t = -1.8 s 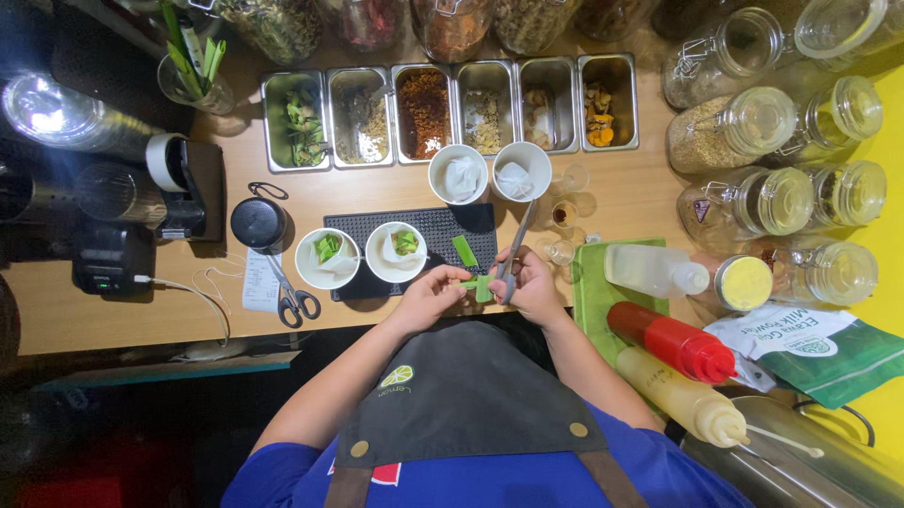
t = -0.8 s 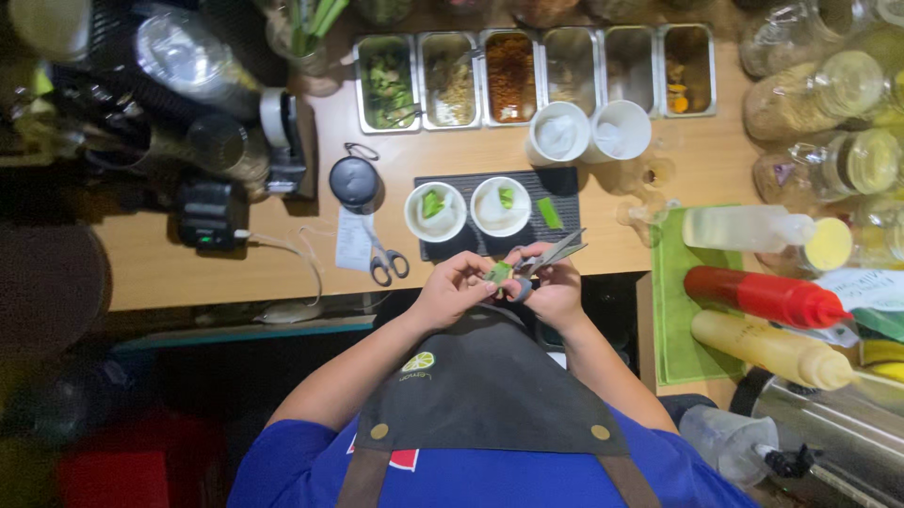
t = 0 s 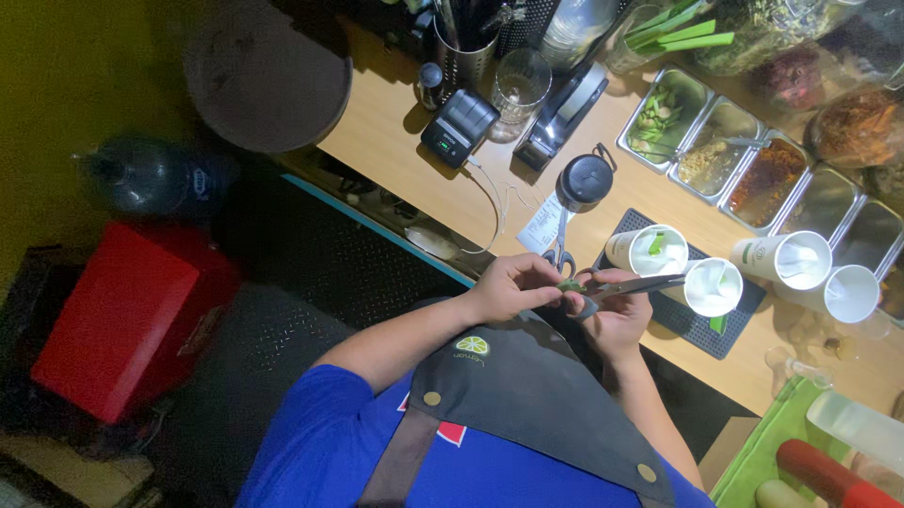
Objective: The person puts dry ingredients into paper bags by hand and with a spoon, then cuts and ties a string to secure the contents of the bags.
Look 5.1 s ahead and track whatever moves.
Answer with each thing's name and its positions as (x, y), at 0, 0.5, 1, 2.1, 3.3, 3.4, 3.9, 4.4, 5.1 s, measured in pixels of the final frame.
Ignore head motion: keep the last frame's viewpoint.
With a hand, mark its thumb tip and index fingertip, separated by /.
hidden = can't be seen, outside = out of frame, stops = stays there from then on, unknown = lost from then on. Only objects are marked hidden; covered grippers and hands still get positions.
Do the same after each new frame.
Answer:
grey-handled scissors with orange trim: (614, 289) (742, 462) (712, 419) (663, 334) (712, 363) (701, 362) (689, 348) (688, 371) (694, 384)
folded green leaf strip: (569, 285) (575, 249) (640, 259) (694, 294) (709, 297) (710, 297) hidden hidden hidden
flat green leaf piece: (718, 323) (718, 323) (718, 323) (718, 323) (718, 323) (718, 323) (718, 323) (718, 323) (699, 340)
left hand: (555, 293)/(563, 282) (557, 250)/(563, 242) (618, 256)/(619, 249) (689, 287)/(683, 278) (692, 297)/(695, 293) (703, 300)/(714, 291) (663, 327)/(678, 320) (676, 367)/(699, 364) (677, 372)/(690, 358)
right hand: (570, 300)/(596, 277) (699, 503)/(696, 469) (737, 451)/(709, 403) (655, 351)/(639, 333) (694, 376)/(685, 353) (681, 370)/(685, 351) (670, 363)/(691, 354) (669, 384)/(683, 378) (675, 394)/(688, 387)

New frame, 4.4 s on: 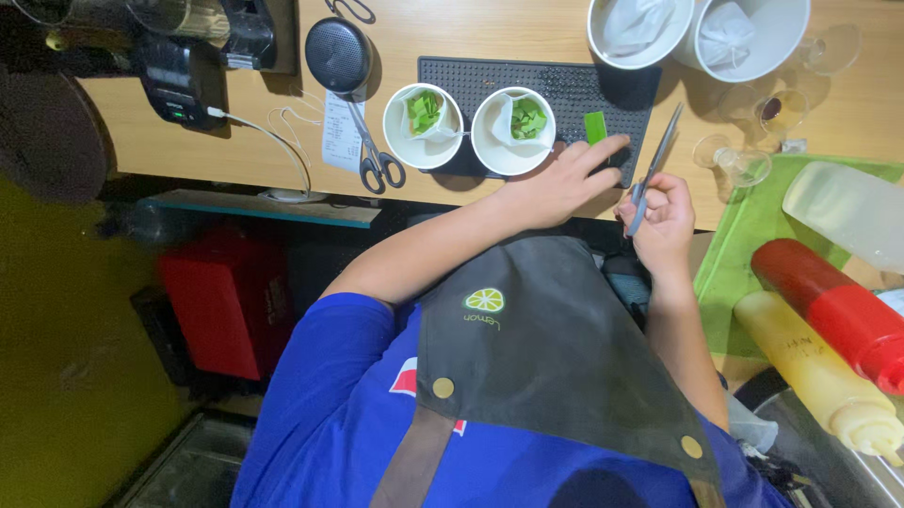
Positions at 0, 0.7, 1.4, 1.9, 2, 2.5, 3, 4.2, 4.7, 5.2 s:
grey-handled scissors with orange trim: (650, 172) (666, 184) (569, 199) (541, 175) (546, 174) (545, 179) (510, 191) (545, 189) (560, 143) (570, 141)
flat green leaf piece: (595, 128) (621, 136) (557, 129) (520, 121) (516, 121) (523, 126) (445, 124) hidden hidden hidden
left hand: (589, 193)/(613, 175) (620, 187)/(624, 162) (519, 155)/(524, 146) (499, 145)/(504, 129) (501, 141)/(504, 123) (514, 142)/(514, 123) (441, 141)/(432, 127) (381, 128)/(381, 119) (356, 139)/(345, 104) (393, 175)/(329, 69)
right hand: (626, 203)/(648, 184) (639, 211)/(661, 192) (571, 254)/(559, 205) (538, 217)/(531, 187) (541, 216)/(535, 191) (543, 226)/(533, 193) (515, 241)/(501, 211) (509, 236)/(530, 200) (554, 193)/(575, 142) outside

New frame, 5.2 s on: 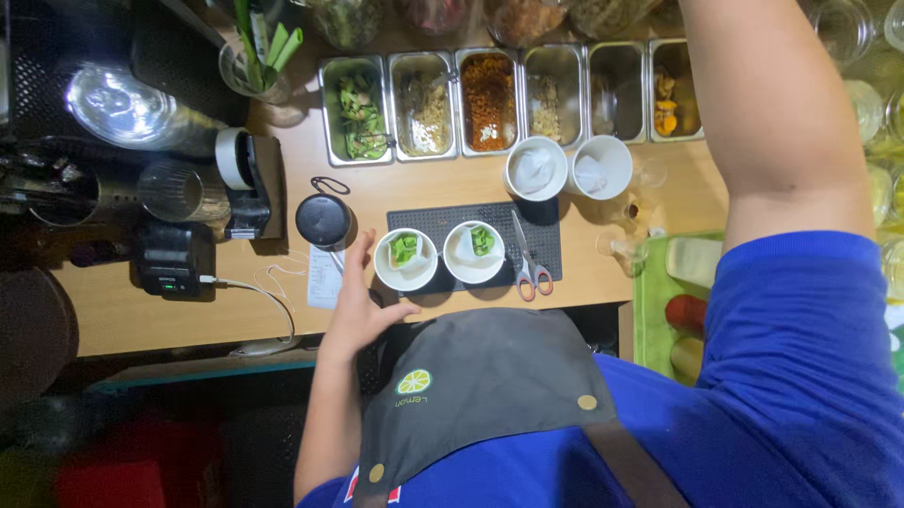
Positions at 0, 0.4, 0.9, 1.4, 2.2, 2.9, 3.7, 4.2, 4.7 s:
white paper cup: (405, 260) (387, 250) (396, 256) (387, 241) (509, 44) (521, 28) (512, 45) (515, 48) (499, 71)
clump of orange dried shavings: hidden hidden hidden hidden outside outside hidden hidden (486, 48)
left hand: (417, 305)/(366, 236) (415, 265)/(354, 226) (421, 267)/(364, 224) (414, 256)/(352, 204) (529, 90)/outside (543, 76)/outside (529, 97)/outside (535, 97)/outside (514, 115)/outside
right hand: (546, 42)/(537, 25) outside outside outside outside outside (550, 33)/(529, 28) (544, 33)/(529, 27) outside

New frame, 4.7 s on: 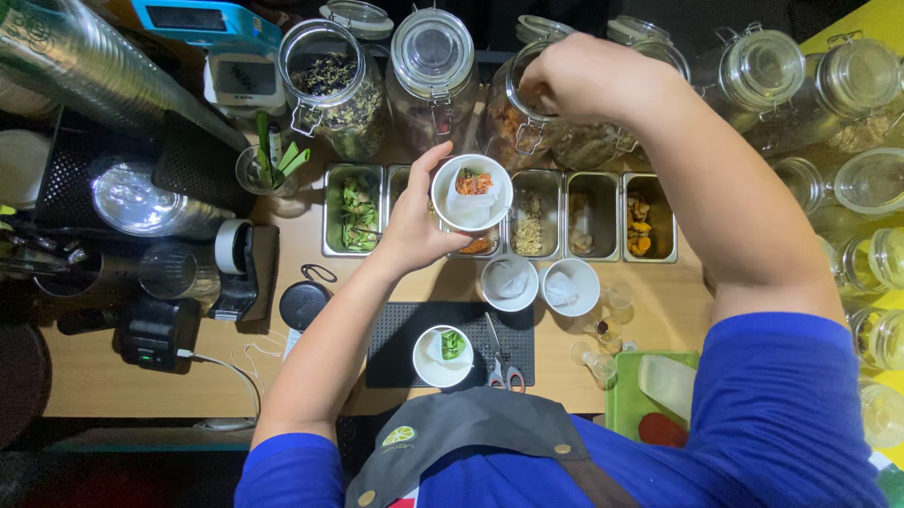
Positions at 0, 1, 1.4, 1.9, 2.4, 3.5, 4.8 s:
white paper cup: (472, 195) (450, 207) (446, 207) (463, 194) (486, 157) (390, 266) (311, 350)
clump of orange dried shavings: hidden hidden hidden (533, 90) (543, 67) (367, 262) (234, 376)
left hand: (477, 236)/(445, 144) (447, 241)/(410, 153) (446, 242)/(405, 154) (470, 234)/(428, 147) (501, 203)/(464, 109) (397, 317)/(336, 238) (272, 415)/(211, 343)
right hand: (550, 102)/(535, 94) (516, 137)/(511, 132) (518, 135)/(512, 128) (541, 97)/(533, 79) (551, 77)/(541, 76) (384, 281)/(370, 276) (241, 395)/(237, 382)

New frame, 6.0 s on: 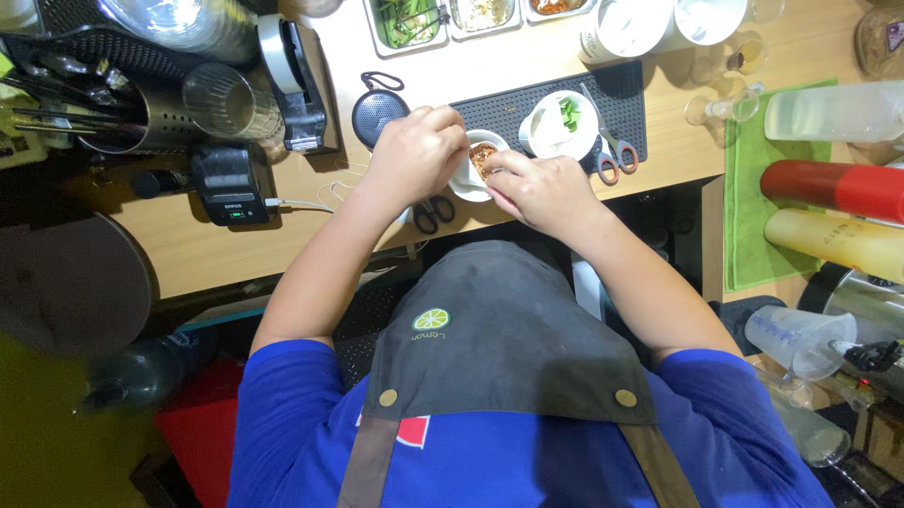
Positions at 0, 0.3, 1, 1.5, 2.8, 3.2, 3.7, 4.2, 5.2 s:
white drawstring paper tea bag: (482, 161) (475, 159) (475, 158) (494, 161) (500, 130) (494, 135) (498, 142) (506, 153) (499, 134)
left hand: (460, 153)/(459, 148) (453, 151)/(451, 145) (454, 148)/(455, 141) (480, 141)/(485, 135) (505, 142)/(506, 134) (508, 135)/(507, 121) (454, 131)/(463, 128) (503, 149)/(509, 132) (492, 124)/(488, 121)
right hand: (486, 193)/(492, 185) (476, 193)/(485, 170) (477, 166)/(479, 156) (515, 187)/(531, 170) (545, 189)/(538, 193) (517, 139)/(512, 101) (537, 115)/(541, 103) (521, 143)/(509, 139) (528, 142)/(511, 137)

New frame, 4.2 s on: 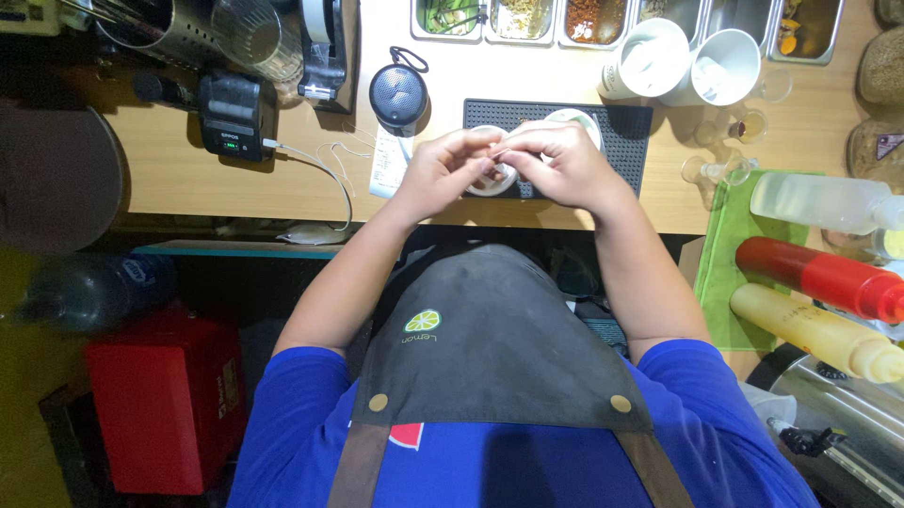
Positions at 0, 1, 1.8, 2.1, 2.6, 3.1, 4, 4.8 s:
white drawstring paper tea bag: (490, 169) (490, 153) (490, 150) (488, 151) (501, 143) (514, 135) (520, 137) (519, 142)
left hand: (488, 162)/(497, 147) (483, 135)/(479, 131) (463, 128)/(464, 126) (454, 128)/(459, 128) (487, 140)/(491, 136) (508, 139)/(508, 133) (498, 127)/(496, 125) (498, 132)/(497, 132)
right hand: (505, 159)/(495, 152) (512, 160)/(497, 152) (524, 160)/(521, 157) (495, 127)/(487, 114) (495, 153)/(490, 140) (532, 103)/(520, 103) (541, 131)/(526, 126) (539, 123)/(533, 119)

